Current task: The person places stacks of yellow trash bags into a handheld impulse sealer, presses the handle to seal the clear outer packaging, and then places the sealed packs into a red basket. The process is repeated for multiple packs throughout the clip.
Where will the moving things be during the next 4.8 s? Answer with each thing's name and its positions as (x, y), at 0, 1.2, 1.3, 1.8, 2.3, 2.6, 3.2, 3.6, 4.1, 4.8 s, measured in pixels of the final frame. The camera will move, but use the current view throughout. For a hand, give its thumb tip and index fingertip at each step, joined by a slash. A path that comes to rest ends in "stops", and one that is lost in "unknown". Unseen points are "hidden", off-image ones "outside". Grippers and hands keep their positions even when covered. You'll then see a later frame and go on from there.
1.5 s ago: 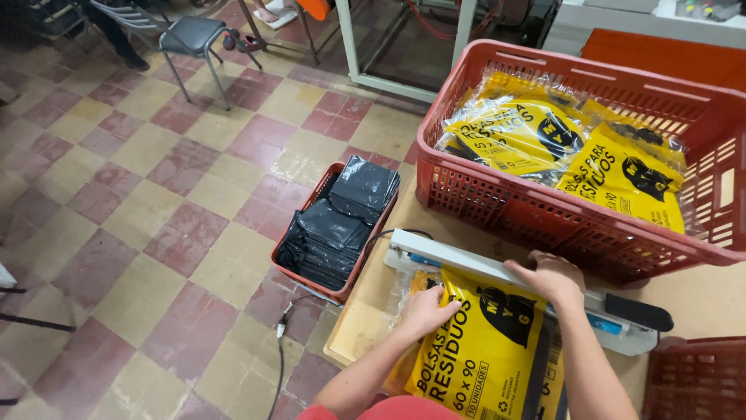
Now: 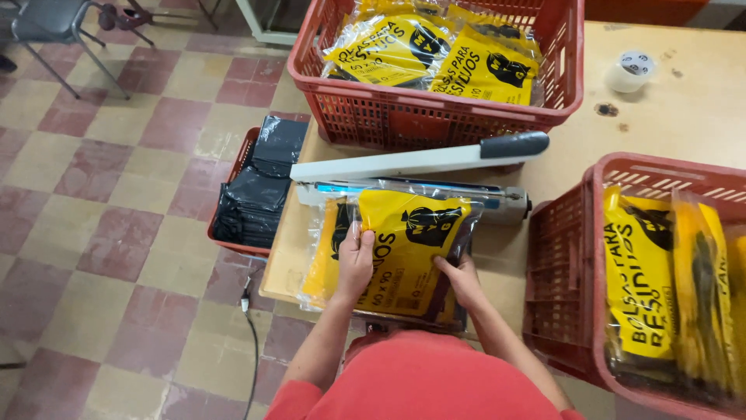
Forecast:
yellow trash bag pack: (414, 257) (398, 1) (396, 39) (394, 46) (377, 43) (384, 56) (370, 39) (380, 59) stops
yellow trash bag pack: (490, 70) (490, 70) (490, 70) (494, 77) (502, 84) (460, 27) (491, 72) (498, 76) stops
yellow trash bag pack: (703, 286) (703, 286) (703, 286) (703, 286) (703, 286) (703, 286) (703, 286) (681, 301) (661, 269) (733, 299)
left hand: (366, 233)/(374, 230) outside (379, 40)/(382, 2) (372, 94)/(390, 78) (399, 88)/(395, 78) (369, 82)/(373, 84) (382, 68)/(369, 82) (540, 184)/(552, 166) (744, 230)/(663, 212) outside
right hand: (431, 257)/(437, 249) (505, 222)/(506, 213) (509, 176)/(510, 172) (437, 101)/(432, 92) (475, 93)/(480, 91) (451, 24)/(453, 13) (499, 77)/(516, 48) (706, 285)/(740, 284) (685, 321)/(704, 308) outside

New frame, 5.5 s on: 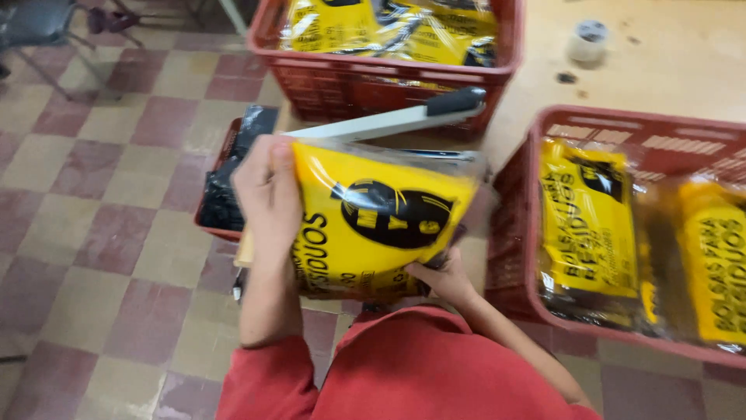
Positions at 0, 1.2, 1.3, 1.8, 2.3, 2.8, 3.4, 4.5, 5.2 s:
impulse sealer with white lever and black grip: (379, 123) (379, 123) (379, 123) (379, 123) (379, 123) (372, 122) (374, 150) (379, 157) (377, 125)
yellow trash bag pack: (379, 222) (370, 241) (368, 240) (367, 235) (376, 231) (373, 232) (369, 235) (366, 234) (375, 228)
left hand: (278, 147)/(302, 152) (311, 203)/(305, 210) (300, 197)/(294, 201) (301, 175)/(305, 183) (314, 168)/(319, 175) (310, 167)/(317, 179) (310, 172)/(314, 187) (327, 182)/(322, 194) (332, 189)/(328, 190)
right hand: (403, 266)/(407, 250) (398, 248)/(419, 219) (396, 227)/(418, 203) (399, 168)/(401, 169) (418, 164)/(425, 163) (356, 114)/(365, 115) (361, 134)/(383, 141) (362, 140)/(386, 141) (369, 103)/(366, 104)

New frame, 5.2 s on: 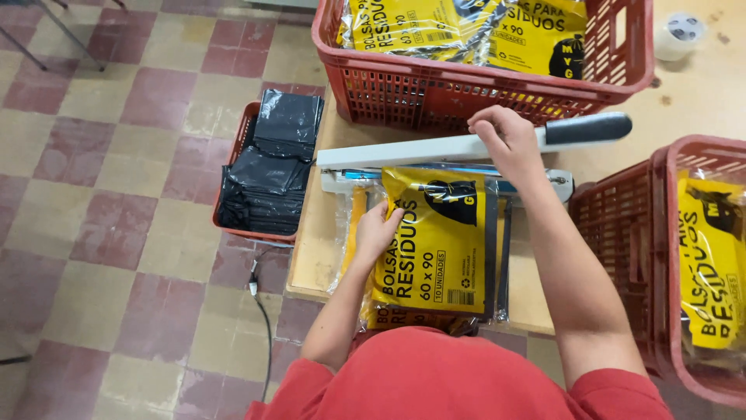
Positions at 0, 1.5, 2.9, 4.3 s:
impulse sealer with white lever and black grip: (472, 146) (471, 149) (471, 149) (461, 157)
yellow trash bag pack: (434, 243) (428, 262) (522, 35) (522, 35)
yellow trash bag pack: (414, 318) hidden (424, 263) (427, 241)
left hand: (406, 211)/(395, 208) (398, 216)/(393, 220) (388, 228)/(374, 228) (372, 182)/(375, 188)
right hand: (475, 125)/(470, 125) (492, 205)/(494, 199) (480, 216)/(487, 209) (451, 136)/(466, 143)

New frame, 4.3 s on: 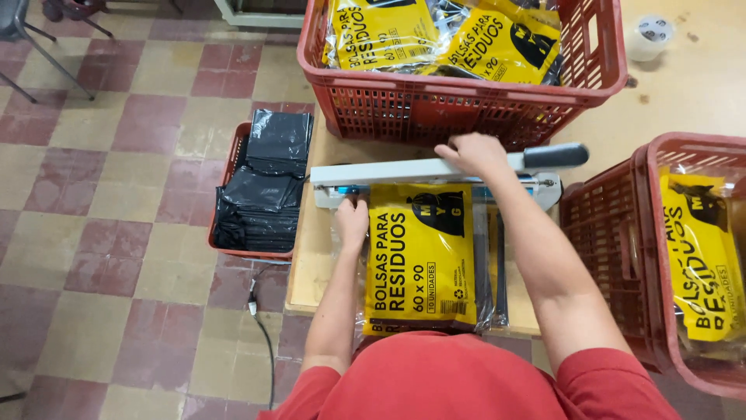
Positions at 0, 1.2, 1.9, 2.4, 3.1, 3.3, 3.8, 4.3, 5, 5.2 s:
yellow trash bag pack: (422, 252) (425, 259) (429, 248) (423, 252) (428, 255) (424, 256) (430, 48) (496, 44) stops
yellow trash bag pack: (414, 328) (414, 328) (414, 328) (414, 328) (414, 328) (414, 328) (414, 328) (413, 274) stops
left hand: (364, 197)/(367, 202) (405, 223)/(380, 220) (406, 230)/(388, 228) (388, 252)/(381, 241) (333, 220)/(332, 218) (323, 220)/(320, 221) (295, 230)/(298, 221) (371, 234)/(359, 231) (366, 228)/(366, 228) (376, 231)/(378, 232)
right hand: (437, 148)/(452, 153) (432, 165)/(453, 162) (431, 157)/(448, 152) (453, 257)/(467, 231) (445, 264)/(449, 266) (446, 264)/(450, 267) (491, 63)/(497, 54) (474, 210)/(486, 206) (483, 220)/(483, 216) (479, 225)/(485, 214)

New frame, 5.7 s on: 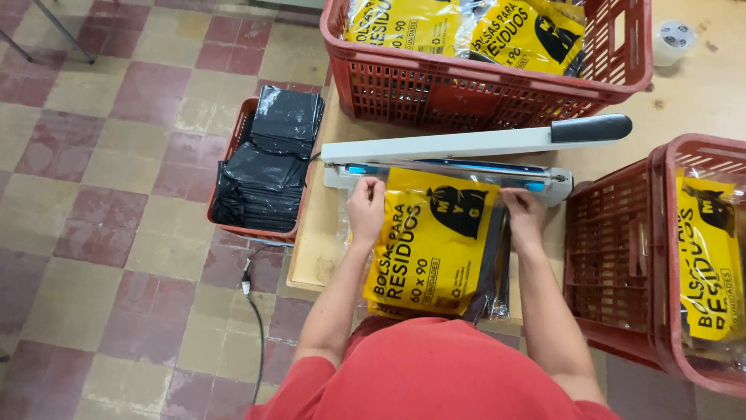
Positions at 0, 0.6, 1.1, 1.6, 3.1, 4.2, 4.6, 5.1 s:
impulse sealer with white lever and black grip: (476, 142) (476, 142) (451, 158) (458, 161) (461, 155) (480, 140) stops
yellow trash bag pack: (431, 245) (431, 237) (429, 239) (431, 238) (435, 242) (441, 250) (430, 236) outside
left hand: (380, 184)/(383, 188) (380, 179)/(382, 183) (378, 181)/(378, 187) (403, 194)/(392, 201) (412, 204)/(396, 206) (401, 192)/(407, 198) (384, 210)/(393, 206) (341, 207)/(341, 202)
right hand: (502, 192)/(501, 189) (481, 155)/(489, 165) (445, 140)/(462, 149) (441, 149)/(462, 144) (448, 141)/(462, 143) (510, 194)/(506, 198) (443, 251)/(438, 240) outside

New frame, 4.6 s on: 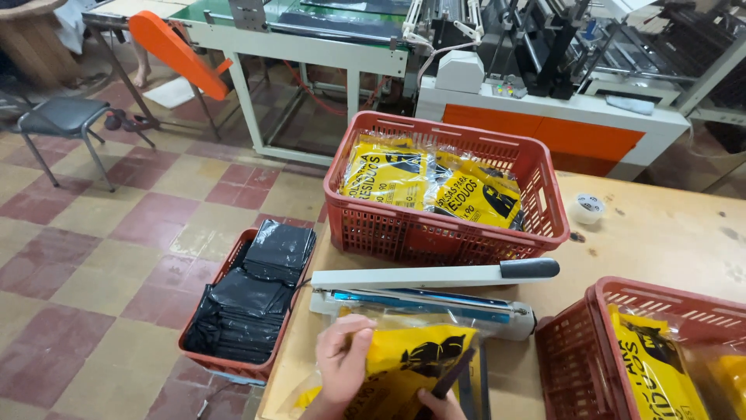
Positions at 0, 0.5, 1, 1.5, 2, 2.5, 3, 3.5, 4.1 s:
yellow trash bag pack: (408, 367) (457, 168) (475, 197) stops
yellow trash bag pack: hidden (404, 399) (409, 391) (403, 387) (411, 372) (410, 382) (412, 373) stops
left hand: (364, 332)/(372, 328) (327, 327)/(329, 322) (365, 352)/(353, 346) (353, 339)/(350, 341) (362, 310)/(363, 313) (363, 327)/(365, 332) (350, 324)/(350, 327) (363, 310)/(365, 314) (362, 308)/(364, 314)
right hand: (421, 385)/(416, 373) (517, 183)/(521, 181) (466, 341)/(474, 337) (455, 336)/(455, 338) (464, 312)/(468, 314) (460, 337)/(459, 339) (480, 329)/(474, 337) (464, 305)/(475, 305) (431, 274)/(443, 282)

